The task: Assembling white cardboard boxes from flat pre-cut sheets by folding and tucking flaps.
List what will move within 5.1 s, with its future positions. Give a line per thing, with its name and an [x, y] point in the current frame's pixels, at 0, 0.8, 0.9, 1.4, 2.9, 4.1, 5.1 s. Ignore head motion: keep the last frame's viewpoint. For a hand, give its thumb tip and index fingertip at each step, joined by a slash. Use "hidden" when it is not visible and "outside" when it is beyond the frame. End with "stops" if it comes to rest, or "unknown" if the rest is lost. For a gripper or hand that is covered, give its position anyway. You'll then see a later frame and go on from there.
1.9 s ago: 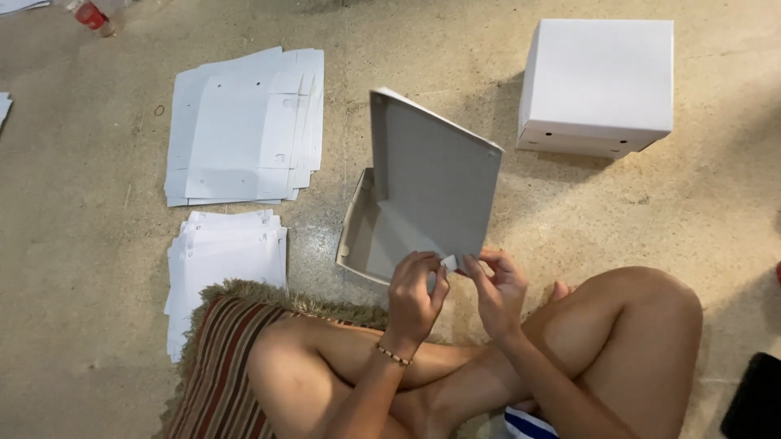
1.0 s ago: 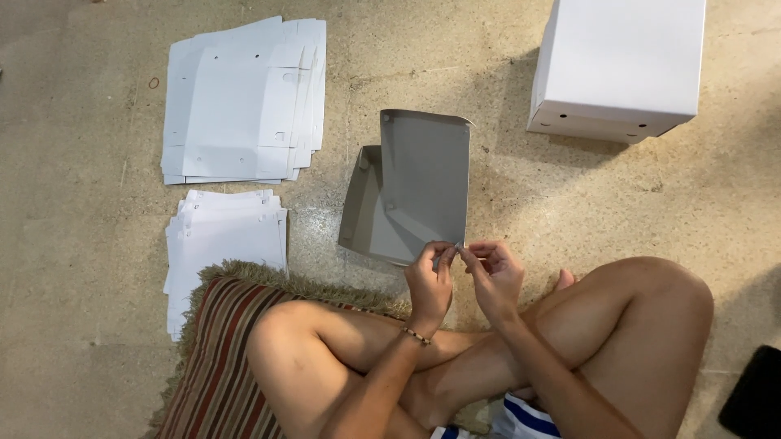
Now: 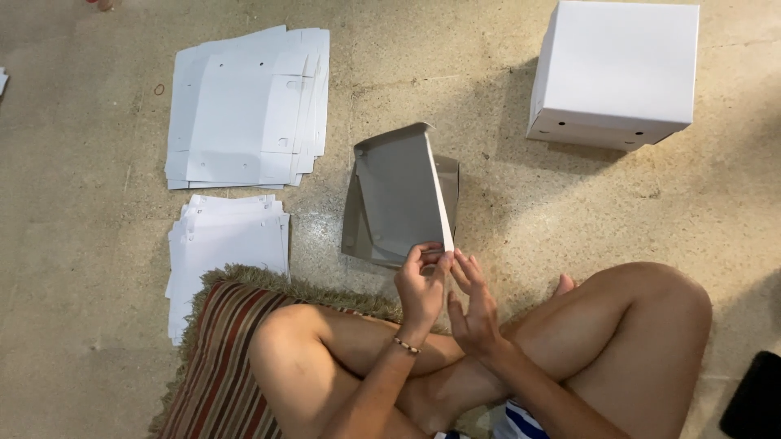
white cardboard box lid: [403, 195] [460, 241] [462, 239] [464, 241] [458, 236] [439, 264] [425, 226]
left hand: [453, 252]/[446, 247] [552, 195]/[541, 174] [552, 190]/[529, 193] [508, 191]/[512, 173] [513, 218]/[511, 212] [351, 250]/[346, 253] [371, 245]/[350, 241]
right hand: [453, 292]/[462, 254] [515, 227]/[530, 207] [518, 227]/[528, 209] [516, 226]/[515, 205] [527, 215]/[523, 210] [506, 255]/[504, 226] [461, 196]/[476, 184]

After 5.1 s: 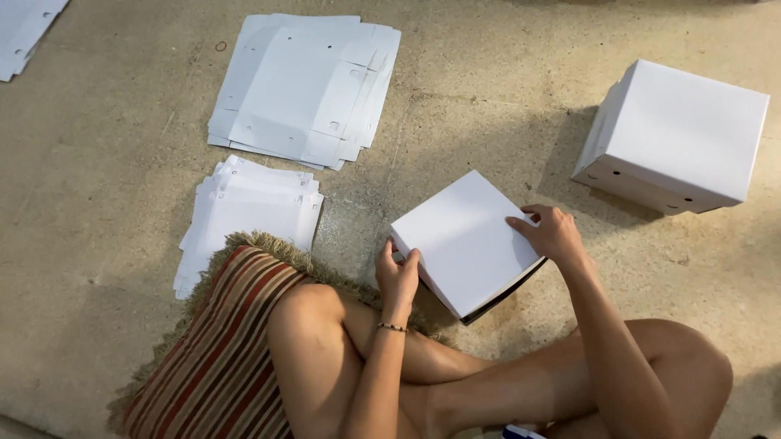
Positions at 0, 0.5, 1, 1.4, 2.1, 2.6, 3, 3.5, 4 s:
white cardboard box lid: [469, 243] [483, 245] [481, 244] [477, 250] [481, 240] [484, 227] [483, 224] [483, 216] [464, 246]
folded cardboard box base: [478, 274] [478, 274] [478, 274] [478, 274] [479, 258] [481, 246] [481, 243] [482, 234] [462, 261]
left hand: [414, 249]/[389, 240] [423, 226]/[401, 216] [434, 214]/[416, 204] [434, 217]/[414, 203] [434, 270]/[419, 280] [431, 259]/[422, 261] [431, 255]/[413, 254] [493, 218]/[473, 185] [445, 185]/[429, 179]
right hand: [510, 223]/[524, 214] [537, 258]/[542, 263] [537, 262]/[538, 268] [529, 270]/[534, 271] [535, 280]/[537, 287] [540, 274]/[539, 274] [533, 268]/[547, 266] [495, 222]/[518, 194] [507, 238]/[544, 208]

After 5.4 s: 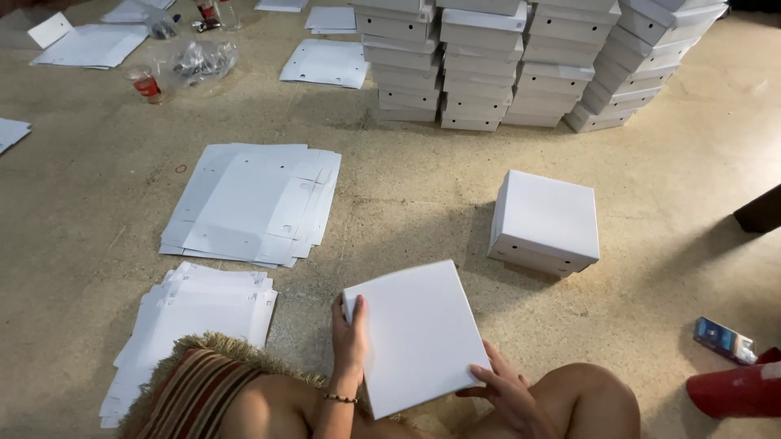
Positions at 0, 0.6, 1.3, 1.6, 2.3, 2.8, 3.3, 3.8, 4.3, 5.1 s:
white cardboard box lid: [417, 337] [567, 204] hidden hidden hidden [589, 215] stops
folded cardboard box base: [417, 348] [564, 232] hidden hidden hidden hidden hidden hidden hidden hidden
pre-cut cardboard box sheet with holes: [246, 201] [246, 201] [246, 201] [247, 198] [233, 178] [385, 227] [430, 265] [428, 276] stops
left hand: [361, 302]/[355, 293] [391, 316]/[375, 298] [341, 327]/[324, 323] [319, 323]/[309, 322] [304, 305]/[291, 298] [331, 301]/[325, 290] [390, 305]/[387, 299] [430, 356]/[409, 333] [414, 330]/[413, 333] [416, 339]/[413, 343]
right hand: [476, 369]/[475, 341] [616, 238]/[614, 240] [324, 276]/[334, 244] [273, 269]/[275, 237] [295, 174]/[306, 179] [506, 247]/[497, 251] [466, 330]/[468, 332] [455, 331]/[448, 337] stops

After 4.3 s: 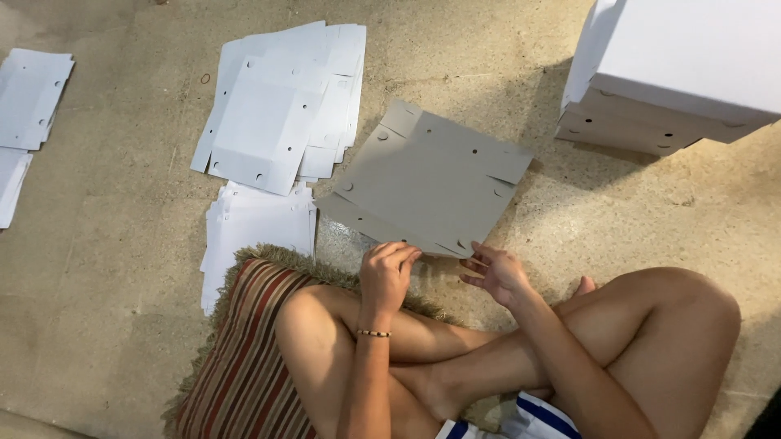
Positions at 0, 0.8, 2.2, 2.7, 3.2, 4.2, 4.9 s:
pre-cut cardboard box sheet with holes: [425, 183] [433, 186] [418, 196] [404, 209] [425, 235] stops
left hand: [417, 248]/[419, 249] [424, 255]/[421, 258] [457, 255]/[452, 248] [456, 254]/[454, 252] [485, 240]/[470, 237] [471, 243]/[479, 213] [481, 242]/[484, 210]
right hand: [477, 245]/[469, 252] [480, 243]/[471, 248] [464, 252]/[460, 258] [458, 258]/[450, 250] [492, 230]/[498, 222] [487, 229]/[495, 216] [486, 225]/[490, 217]

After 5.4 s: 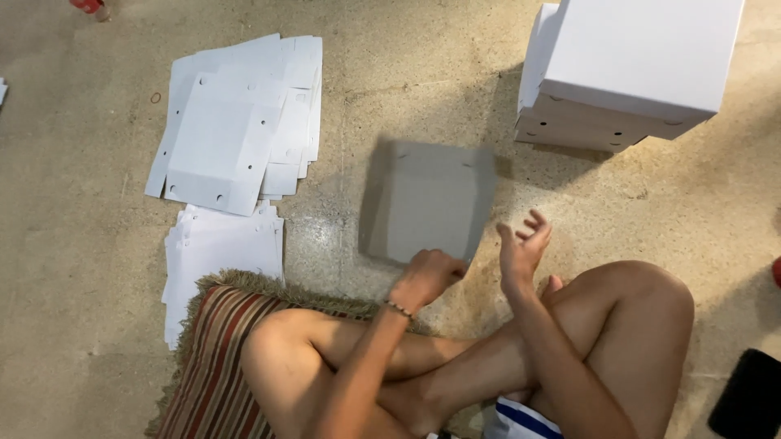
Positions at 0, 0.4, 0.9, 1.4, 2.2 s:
pre-cut cardboard box sheet with holes: [430, 205] [402, 224] [398, 229] [387, 233] [383, 227]
left hand: [455, 276]/[458, 282] [380, 260]/[384, 247] [440, 269]/[433, 234] [428, 268]/[424, 238] [436, 273]/[429, 255]
right hand: [500, 224]/[531, 212] [473, 250]/[481, 232] [451, 249]/[446, 247] [447, 264]/[450, 253] [438, 270]/[444, 251]

